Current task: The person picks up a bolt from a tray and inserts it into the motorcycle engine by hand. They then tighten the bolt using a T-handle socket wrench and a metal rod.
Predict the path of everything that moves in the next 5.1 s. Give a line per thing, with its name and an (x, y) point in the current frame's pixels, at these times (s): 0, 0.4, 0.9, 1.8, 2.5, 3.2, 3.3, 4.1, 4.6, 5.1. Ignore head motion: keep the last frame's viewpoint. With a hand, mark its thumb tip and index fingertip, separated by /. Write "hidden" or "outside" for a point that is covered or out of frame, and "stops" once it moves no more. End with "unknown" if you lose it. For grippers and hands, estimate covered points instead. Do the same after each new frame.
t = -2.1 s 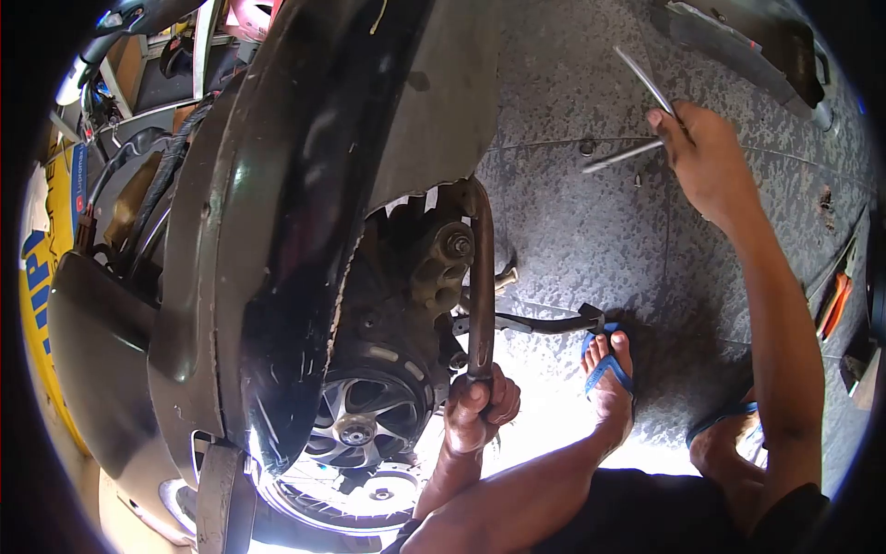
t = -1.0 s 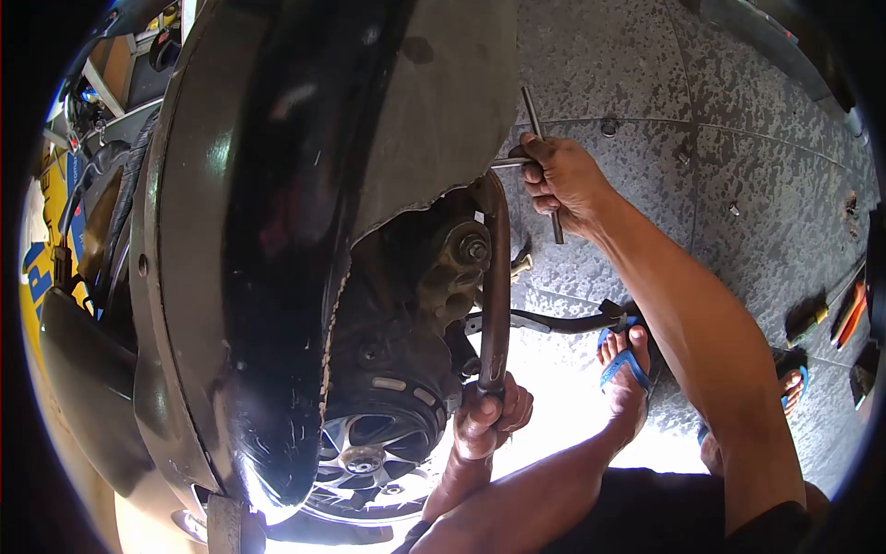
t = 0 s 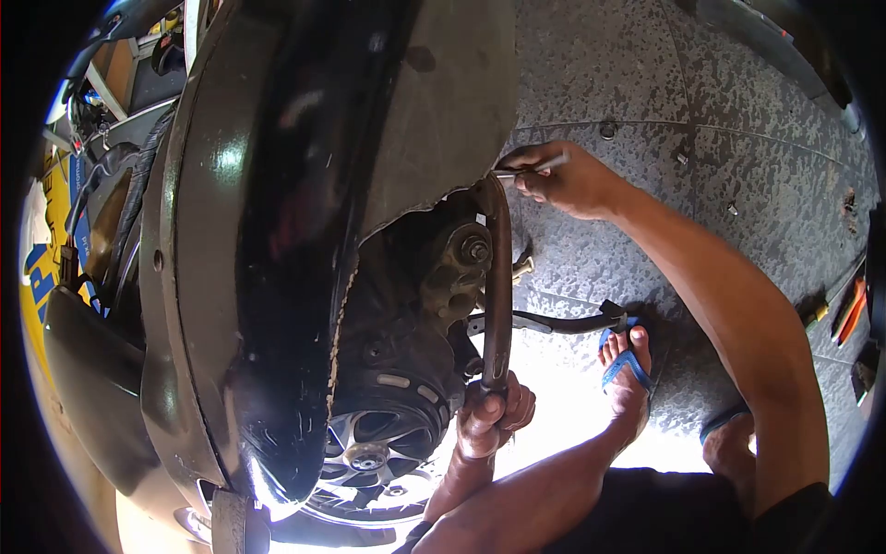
T-handle socket wrench: (521, 172) (526, 158) (524, 163) (618, 235) (644, 211) stops
rusty bent metal pipe: (498, 284) (497, 284) (496, 283) (498, 283) (496, 306) (499, 311) (499, 313) (507, 307) stops
right hand: (518, 184)/(505, 173) (528, 170)/(507, 150) (545, 174)/(541, 153) (653, 237)/(644, 220) (348, 159)/(355, 147) (321, 153)/(326, 149) (320, 151)/(324, 147) (334, 160)/(336, 154) (355, 156)/(353, 151) (364, 152)/(358, 142)

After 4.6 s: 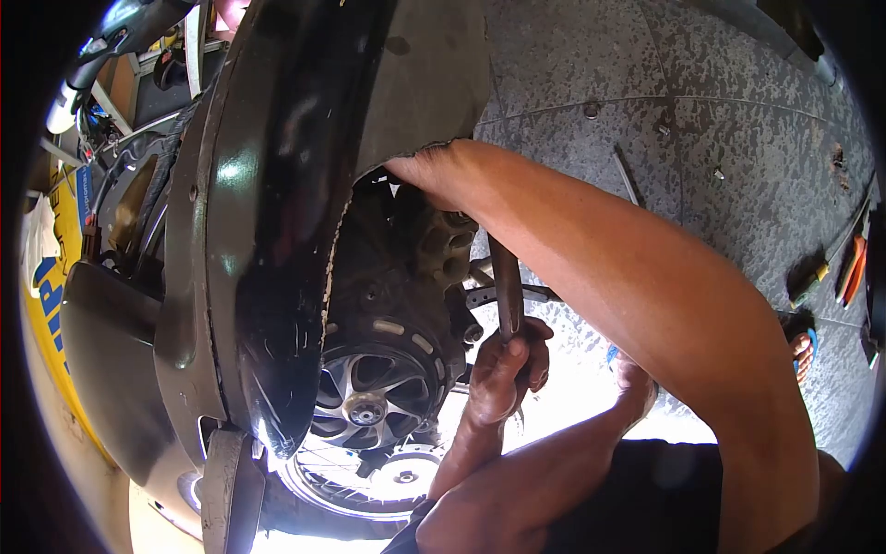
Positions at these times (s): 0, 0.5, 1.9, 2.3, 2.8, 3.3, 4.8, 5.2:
left hand: (516, 335)/(549, 325) (496, 343)/(538, 326) (511, 320)/(535, 329) (505, 311)/(533, 327) (495, 334)/(544, 315) (508, 353)/(533, 323) (484, 329)/(524, 326) (482, 329)/(524, 328)
right hand: (354, 139)/(352, 138) (361, 134)/(357, 130) (358, 122)/(353, 116) (359, 116)/(353, 109) (360, 125)/(355, 122) (348, 145)/(360, 129) (345, 125)/(347, 118) (349, 129)/(347, 122)

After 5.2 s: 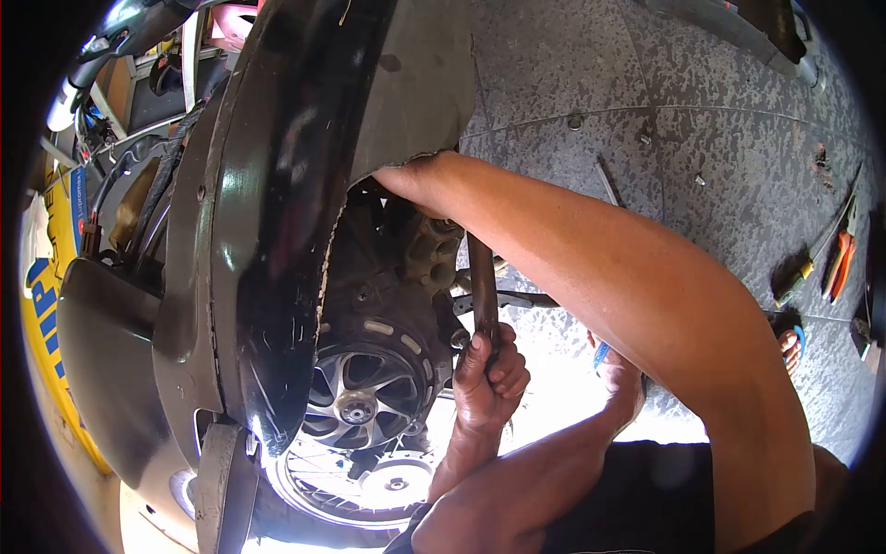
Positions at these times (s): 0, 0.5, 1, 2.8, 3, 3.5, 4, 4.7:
T-handle socket wrench: (609, 184) (609, 184) hidden (612, 242) (646, 285) (646, 285) (646, 285) (569, 353)
right hand: (342, 140)/(341, 133) (340, 142)/(339, 133) (492, 191)/(466, 178) (646, 260)/(650, 260) (632, 224)/(636, 224) (572, 199)/(570, 196) (575, 209)/(575, 199) (553, 366)/(545, 342)

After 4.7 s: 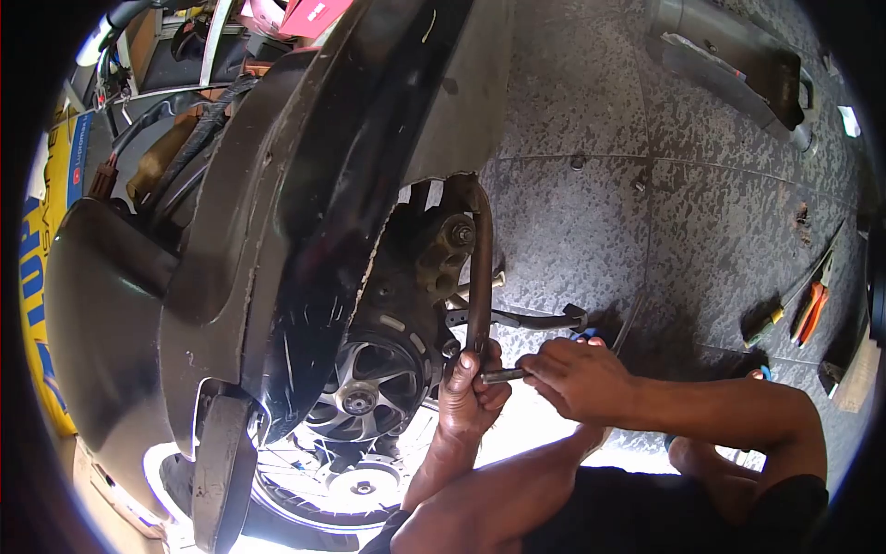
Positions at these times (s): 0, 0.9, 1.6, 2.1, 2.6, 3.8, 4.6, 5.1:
T-handle socket wrench: (554, 370) (551, 333) (564, 181) (512, 163) (502, 164) (501, 161) (494, 162) (514, 183)
left hand: (461, 353)/(495, 348) (479, 355)/(494, 348) (460, 353)/(497, 348) (459, 352)/(496, 350) (470, 350)/(500, 347) (467, 347)/(507, 357) (505, 178)/(511, 167) (495, 164)/(508, 161)
right hand: (537, 381)/(532, 358) (589, 304)/(581, 306) (602, 178)/(592, 185) (523, 153)/(512, 161) (505, 155)/(498, 159) (519, 131)/(502, 180) (506, 137)/(485, 151) (631, 185)/(625, 179)

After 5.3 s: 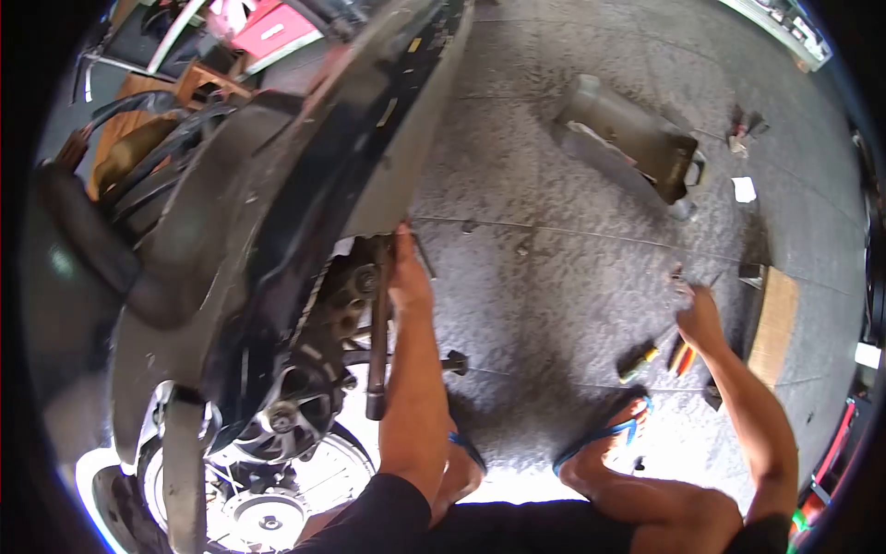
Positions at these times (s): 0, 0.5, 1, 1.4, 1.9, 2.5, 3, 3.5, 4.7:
T-handle socket wrench: (419, 249) (415, 257) (430, 237) (432, 228) (430, 219) (419, 202) (428, 210) stops
orange-handled pliers: (684, 353) (698, 326) (476, 247) (440, 230) (493, 332) stops
left hand: (398, 222)/(401, 219) (398, 223)/(405, 217) (399, 222)/(404, 211) (400, 223)/(408, 211) (399, 222)/(404, 211) (399, 227)/(397, 228) (398, 222)/(404, 212) (414, 235)/(402, 232) (384, 309)/(400, 288)
right hand: (675, 306)/(681, 283) (694, 327)/(697, 317) (461, 232)/(460, 249) (460, 219)/(460, 234) (464, 258)/(463, 240) (422, 212)/(416, 230) (427, 227)/(422, 224) (414, 198)/(412, 226) (418, 216)/(408, 227)

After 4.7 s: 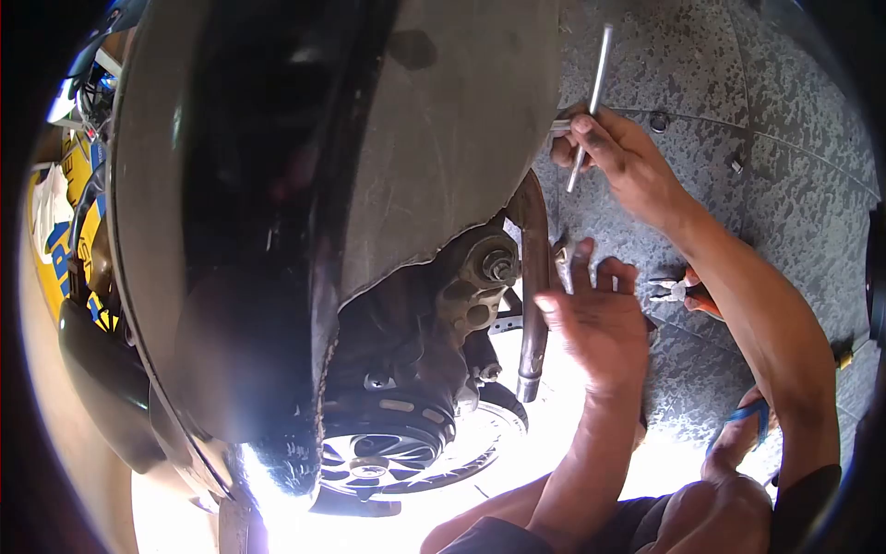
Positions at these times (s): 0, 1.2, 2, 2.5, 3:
T-handle socket wrench: (579, 125) (678, 160) (570, 184) (559, 237) (559, 237)
left hand: (531, 292)/(562, 242) (498, 304)/(523, 243) (501, 303)/(526, 243) (501, 302)/(520, 242) (497, 298)/(512, 246)
right hand: (577, 120)/(566, 137) (712, 141)/(706, 167) (554, 147)/(554, 174) (555, 161)/(532, 141) (573, 179)/(550, 169)

